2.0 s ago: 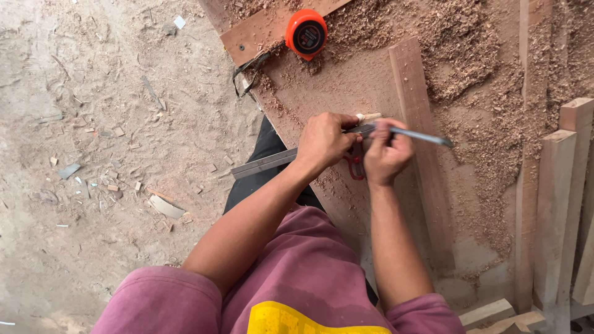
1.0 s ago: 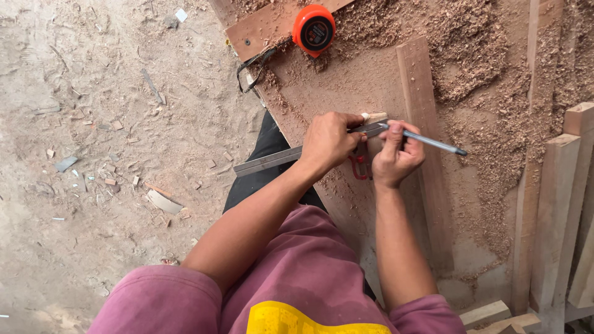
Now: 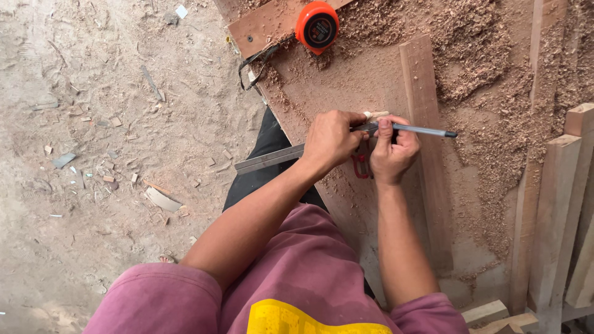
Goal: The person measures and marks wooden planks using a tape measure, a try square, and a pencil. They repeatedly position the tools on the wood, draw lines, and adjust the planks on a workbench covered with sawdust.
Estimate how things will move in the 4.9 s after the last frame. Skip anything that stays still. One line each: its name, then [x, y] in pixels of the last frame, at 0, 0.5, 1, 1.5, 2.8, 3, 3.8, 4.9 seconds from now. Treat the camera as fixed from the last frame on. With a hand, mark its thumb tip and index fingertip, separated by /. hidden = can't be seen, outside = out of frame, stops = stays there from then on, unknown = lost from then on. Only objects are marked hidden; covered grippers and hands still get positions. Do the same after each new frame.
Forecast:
grey pen: [416, 129] [419, 116] [418, 115] [417, 115] [392, 237] [435, 241] [416, 242] [414, 200]
try square with red head and steel ruler: [312, 148] [310, 148] [309, 149] [310, 148] [277, 171] [298, 170] [384, 174] [427, 142]
long pale wooden plank: [399, 199] [397, 198] [394, 200] [395, 200] [402, 223] [442, 225] [569, 262] [569, 262]
left hand: [362, 133]/[363, 115] [363, 133]/[363, 116] [362, 133]/[364, 118] [363, 132]/[365, 115] [316, 169]/[319, 154] [341, 172]/[342, 157] [365, 76]/[373, 61] [329, 12]/outside
right hand: [383, 118]/[382, 119] [382, 113]/[382, 118] [382, 113]/[380, 118] [379, 112]/[379, 117] [382, 229]/[412, 223] [424, 231]/[460, 226] [436, 230]/[452, 228] [426, 186]/[432, 205]

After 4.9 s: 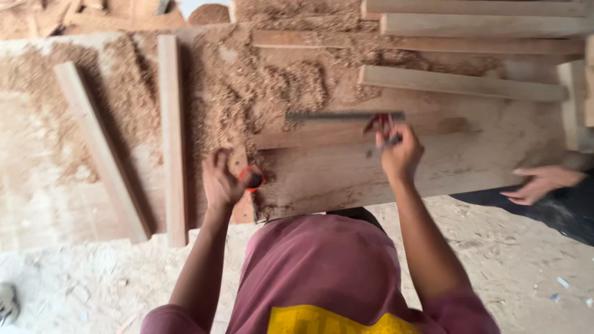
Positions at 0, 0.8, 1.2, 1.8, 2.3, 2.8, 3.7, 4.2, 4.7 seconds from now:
grey pen: [385, 145] [347, 187] [487, 165] [489, 137] [447, 143] [345, 81] [483, 101] [466, 120] [490, 136]
try square with red head and steel ruler: [353, 118] [320, 107] [320, 107] [320, 107] [320, 107] [312, 111] [458, 60] [445, 90] [474, 109]
orange tape measure: [251, 178] [312, 186] [342, 199] [321, 182] [319, 178] [313, 178] [392, 152] [361, 167] [360, 176]
long reddish wooden plank: [357, 133] [357, 133] [357, 133] [357, 133] [357, 133] [357, 133] [357, 133] [357, 138] [358, 151]
left hand: [255, 166]/[231, 149] [324, 196]/[317, 171] [358, 202]/[352, 202] [333, 179]/[326, 182] [320, 177]/[314, 178] [340, 172]/[335, 172] [421, 150]/[422, 149] [384, 161]/[392, 155] [384, 171]/[390, 166]
right hand: [378, 133]/[392, 135] [328, 182]/[325, 186] [472, 155]/[468, 158] [478, 120]/[474, 125] [442, 120]/[452, 117] [348, 87]/[346, 83] [467, 88]/[485, 89] [452, 114]/[470, 110] [474, 124]/[490, 126]

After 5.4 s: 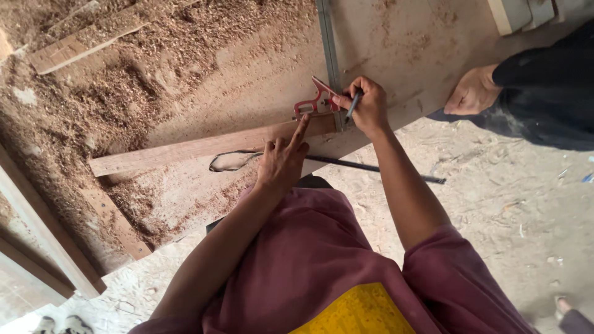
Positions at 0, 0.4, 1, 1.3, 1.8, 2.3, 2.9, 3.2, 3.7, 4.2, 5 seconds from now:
grey pen: [353, 107] [353, 112] [354, 111] [349, 112] [347, 114] [351, 122] [342, 119] [354, 118] [264, 119] [165, 118] [248, 157]
try square with red head and steel ruler: [330, 67] [331, 77] [329, 74] [329, 76] [330, 76] [333, 78] [337, 57] [331, 58] [183, 95] [109, 83] [123, 85]
orange tape measure: [281, 156] [299, 156] [302, 156] [302, 157] [297, 156] [302, 158] [301, 151] [302, 153] [177, 235] [163, 226] [140, 155]
left hand: [299, 155]/[301, 152] [322, 158]/[322, 151] [319, 159]/[319, 155] [322, 160]/[321, 157] [324, 160]/[323, 156] [327, 158]/[325, 156] [338, 148]/[337, 141] [323, 157]/[333, 144] [181, 221]/[184, 225] [166, 214]/[170, 223] [165, 150]/[168, 144]
right hand: [330, 94]/[350, 93] [330, 102]/[353, 99] [335, 106]/[354, 98] [337, 109]/[354, 106] [335, 113]/[352, 108] [343, 117]/[357, 113] [329, 113]/[349, 106] [329, 106]/[350, 103] [234, 125]/[237, 119] [150, 101]/[148, 93] [230, 150]/[237, 132]

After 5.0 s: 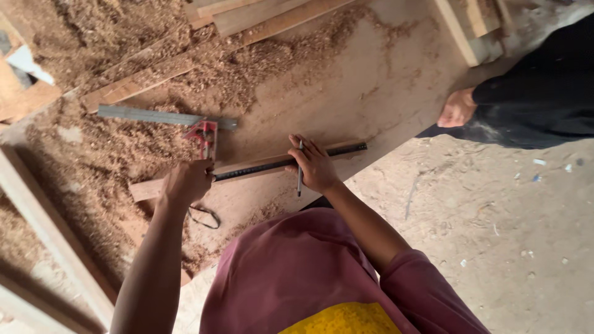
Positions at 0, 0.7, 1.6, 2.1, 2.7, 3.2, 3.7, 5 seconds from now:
grey pen: [300, 169] [349, 137] [343, 131] [335, 136] [314, 145] [299, 152] hidden [308, 98]
orange tape measure: [197, 177] [156, 221] [176, 203] [174, 203] hidden hidden [233, 249] hidden
long reddish wooden plank: [249, 170] [249, 170] [249, 170] [249, 170] [249, 170] [249, 170] [249, 170] [273, 82]
left hand: [212, 173]/[212, 168] [169, 211]/[170, 215] [180, 198]/[178, 207] [177, 193]/[175, 203] [186, 199]/[182, 198] [187, 205]/[184, 195] [237, 238]/[234, 225] [264, 192]/[247, 187]
right hand: [283, 164]/[289, 148] [339, 131]/[324, 119] [330, 143]/[324, 107] [320, 141]/[315, 110] [305, 134]/[300, 117] [284, 154]/[281, 134] [248, 222]/[244, 215] [295, 95]/[294, 67]

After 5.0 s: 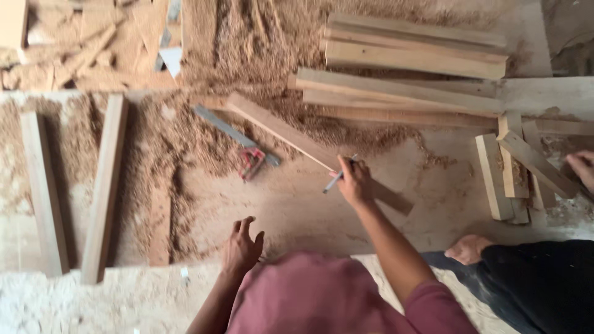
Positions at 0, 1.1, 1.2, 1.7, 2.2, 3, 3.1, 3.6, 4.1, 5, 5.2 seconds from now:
grey pen: [337, 177] [318, 234] [325, 235] [403, 218] [481, 200] [374, 201] [335, 201] [231, 199] [255, 211] [313, 202] [324, 198]
long reddish wooden plank: [318, 153] [294, 124] [294, 124] [297, 122] [307, 116] stops
bunch of short wooden blocks: [518, 169] [518, 169] [518, 169] [451, 203] [452, 199] [375, 201] [337, 200] [228, 216] [232, 216] [266, 218] [272, 217]
left hand: [263, 232]/[253, 220] [210, 166]/[207, 165] [214, 161]/[210, 151] [342, 156]/[326, 158] [364, 122]/[354, 121] [354, 203]/[363, 223] [308, 208]/[323, 226] [203, 233]/[192, 236] [205, 214]/[196, 207] [226, 211]/[225, 198] [249, 229]/[229, 199]
right hand: [328, 169]/[338, 150] [313, 230]/[326, 215] [320, 230]/[334, 217] [424, 222]/[451, 211] [462, 194]/[486, 180] [364, 207]/[382, 182] [327, 209]/[340, 181] [227, 205]/[229, 182] [254, 214]/[253, 192] [308, 191]/[314, 187] [319, 193]/[323, 187]

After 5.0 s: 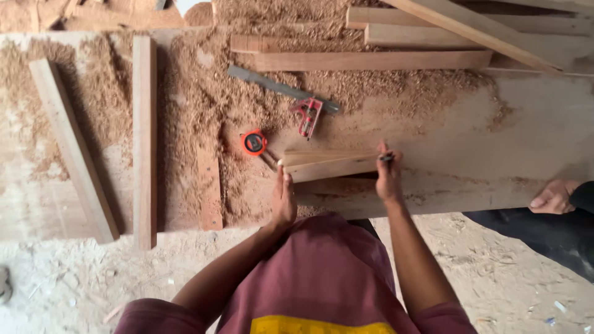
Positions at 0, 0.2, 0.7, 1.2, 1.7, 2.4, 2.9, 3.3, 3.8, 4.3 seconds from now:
grey pen: [385, 159] [396, 155] [418, 159] [418, 152] stops
try square with red head and steel ruler: [289, 92] [289, 92] [289, 92] [285, 87] [303, 149] [300, 180] [302, 174] stops
bunch of short wooden blocks: [332, 176] [340, 176] [350, 178] [356, 174] [382, 176] [350, 183] [345, 186] [342, 186] [340, 182] [335, 182]
left hand: [288, 169]/[281, 155] [314, 189]/[290, 156] [359, 165]/[363, 151] [374, 175]/[356, 145] [374, 187]/[354, 158] [312, 174]/[284, 164] [313, 168]/[291, 154] [308, 173]/[283, 162] [307, 172]/[292, 165] [306, 174]/[295, 175]
right hand: [381, 147]/[384, 142] [391, 149]/[393, 143] [422, 158]/[427, 146] [319, 111]/[333, 93] [374, 176]/[374, 177] [347, 161]/[338, 146] [346, 177]/[339, 161] [343, 185]/[328, 167] [331, 182]/[314, 163] [318, 165]/[302, 153]

